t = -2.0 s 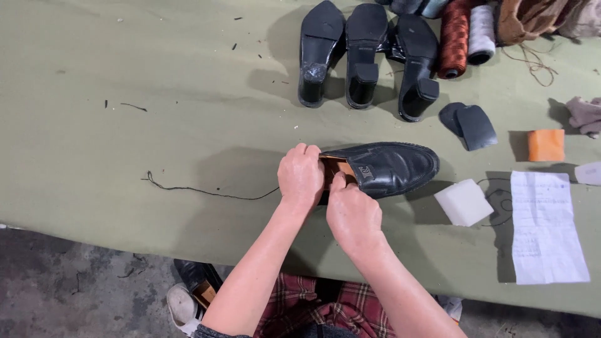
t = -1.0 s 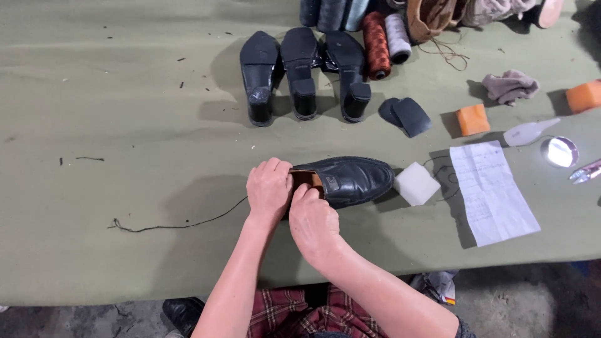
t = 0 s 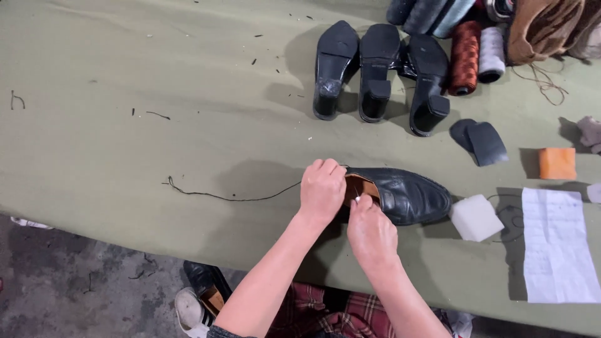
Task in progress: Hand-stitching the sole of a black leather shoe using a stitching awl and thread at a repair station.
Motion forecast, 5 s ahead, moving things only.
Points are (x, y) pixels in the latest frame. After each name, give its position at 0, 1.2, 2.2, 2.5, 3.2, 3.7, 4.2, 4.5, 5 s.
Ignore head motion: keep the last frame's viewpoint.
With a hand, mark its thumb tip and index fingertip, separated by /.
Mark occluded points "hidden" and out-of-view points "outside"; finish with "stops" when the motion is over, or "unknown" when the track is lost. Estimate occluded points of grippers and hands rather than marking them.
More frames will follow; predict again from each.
black leather loafer: (383, 195) (386, 190) (393, 201) (391, 207) (391, 208) (388, 202) (388, 197) (391, 212) (382, 200)
wooden-handled stitching awl: (359, 200) (356, 193) (366, 217) (367, 230) (368, 235) (366, 228) (365, 225) (364, 234) (357, 216)
left hand: (338, 176)/(340, 178) (341, 174)/(338, 181) (355, 190)/(358, 191) (349, 200)/(357, 204) (340, 199)/(351, 208) (342, 191)/(351, 194) (331, 195)/(350, 185) (335, 198)/(350, 193) (327, 187)/(338, 183)
right hand: (352, 204)/(363, 211) (351, 194)/(358, 195) (361, 220)/(370, 209) (364, 234)/(370, 220) (359, 237)/(365, 231) (359, 235)/(370, 222) (362, 231)/(361, 249) (362, 245)/(354, 247) (354, 231)/(365, 214)

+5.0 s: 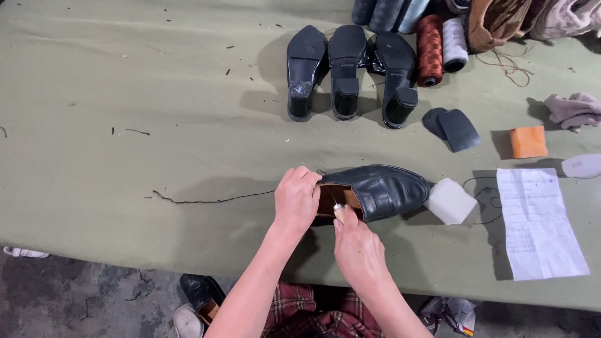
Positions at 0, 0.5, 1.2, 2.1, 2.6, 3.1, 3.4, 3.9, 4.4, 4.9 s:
black leather loafer: (362, 192) (360, 191) (352, 192) (352, 187) (353, 179) (355, 178) (355, 178) (356, 182) (360, 191) (361, 181)
wooden-handled stitching awl: (339, 210) (341, 211) (343, 218) (338, 209) (327, 191) (331, 186) (331, 194) (333, 198) (345, 219) (336, 190)
left hand: (306, 185)/(317, 180) (303, 185)/(310, 196) (311, 184)/(309, 203) (305, 178)/(306, 200) (301, 179)/(304, 189) (306, 180)/(305, 188) (307, 177)/(307, 187) (309, 176)/(312, 187) (319, 185)/(325, 190) (312, 172)/(315, 181)
right hand: (337, 225)/(346, 208) (338, 222)/(349, 210) (338, 223)/(348, 212) (336, 219)/(345, 204) (333, 201)/(337, 202) (339, 198)/(339, 190) (328, 200)/(342, 201) (329, 204)/(339, 195) (344, 222)/(344, 234) (341, 196)/(345, 193)

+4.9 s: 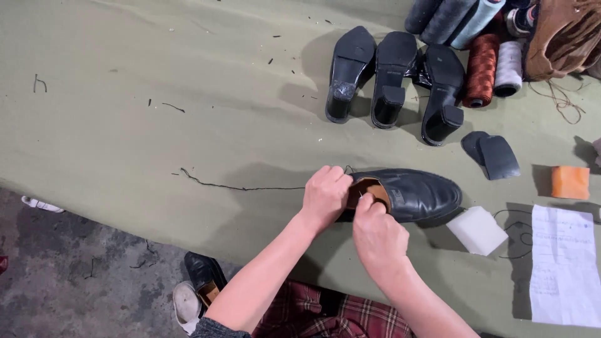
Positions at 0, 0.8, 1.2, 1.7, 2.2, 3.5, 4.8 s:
black leather loafer: (393, 195) (391, 183) (390, 181) (397, 194) (401, 215) stops
wooden-handled stitching awl: (363, 200) (360, 191) (356, 186) (369, 209) (372, 242) (369, 241) (371, 237)
left hand: (344, 178)/(344, 187) (339, 178)/(340, 185) (339, 176)/(341, 183) (354, 187)/(359, 190) (354, 212)/(365, 216) (345, 215)/(361, 212) (350, 204)/(361, 209)
right hand: (368, 206)/(373, 204) (358, 197)/(371, 203) (357, 193)/(368, 190) (367, 217)/(376, 206) (376, 243)/(370, 254) (378, 242)/(366, 263) (367, 244)/(370, 234)

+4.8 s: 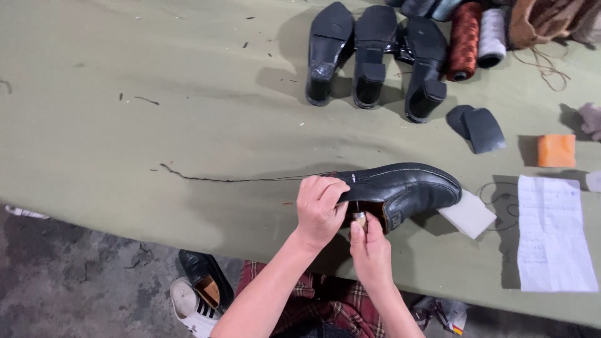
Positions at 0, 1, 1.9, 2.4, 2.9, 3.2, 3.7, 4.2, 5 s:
long black thread: (234, 180) (234, 180) (246, 182) (250, 182) (247, 183) (248, 183) (256, 181) stops
left hand: (335, 186)/(345, 191) (330, 176)/(343, 166) (345, 177)/(347, 182) (343, 172)/(351, 178) (339, 174)/(350, 178) (333, 179)/(345, 187) (345, 172)/(348, 184) (344, 164)/(352, 176) (337, 169)/(343, 180)
right hand: (355, 226)/(359, 216) (360, 233)/(367, 221) (357, 233)/(364, 222) (358, 233)/(362, 223) (354, 232)/(362, 229) (354, 233)/(366, 228) (356, 233)/(366, 224) stops

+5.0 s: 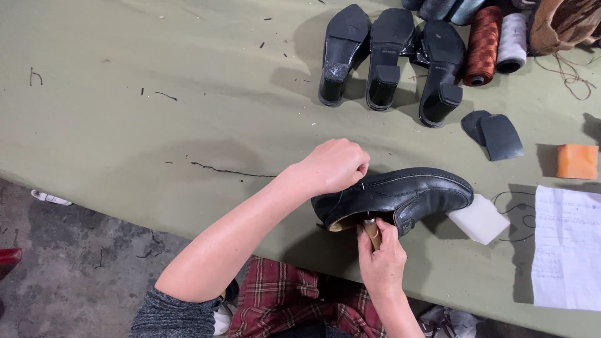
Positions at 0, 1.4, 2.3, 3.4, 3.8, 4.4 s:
long black thread: (263, 176) (271, 179) (262, 177) (274, 195) (279, 198) (281, 199)
left hand: (346, 169)/(351, 180) (370, 172)/(371, 179) (339, 182)/(337, 193) (349, 192)/(351, 198) (348, 201)/(350, 204) (336, 195)/(344, 215)
right hand: (364, 233)/(377, 225) (360, 232)/(373, 226) (361, 231)/(373, 226) (368, 222)/(356, 221) (364, 227)/(368, 219) (371, 226)/(376, 214)

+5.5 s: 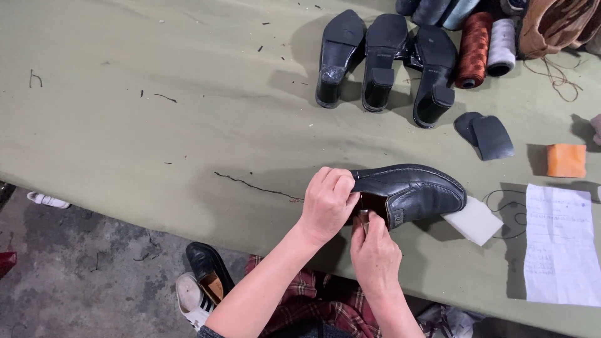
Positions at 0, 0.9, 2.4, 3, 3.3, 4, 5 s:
black leather loafer: (390, 192) (389, 193) (387, 192) (388, 192) (378, 173) stops
wooden-handled stitching awl: (363, 218) (364, 221) (363, 219) (363, 221) (343, 235) (378, 229) (395, 205)
left hand: (343, 185)/(345, 190) (342, 188)/(345, 192) (338, 185)/(348, 183) (339, 181)/(350, 175) (326, 171)/(333, 166) (337, 165)/(344, 158) (320, 162)/(331, 154)
right hand: (360, 222)/(372, 218) (361, 230)/(371, 221) (360, 228)/(371, 217) (368, 220)/(367, 234) (341, 243)/(344, 240) (380, 235)/(375, 230) (392, 214)/(396, 198)

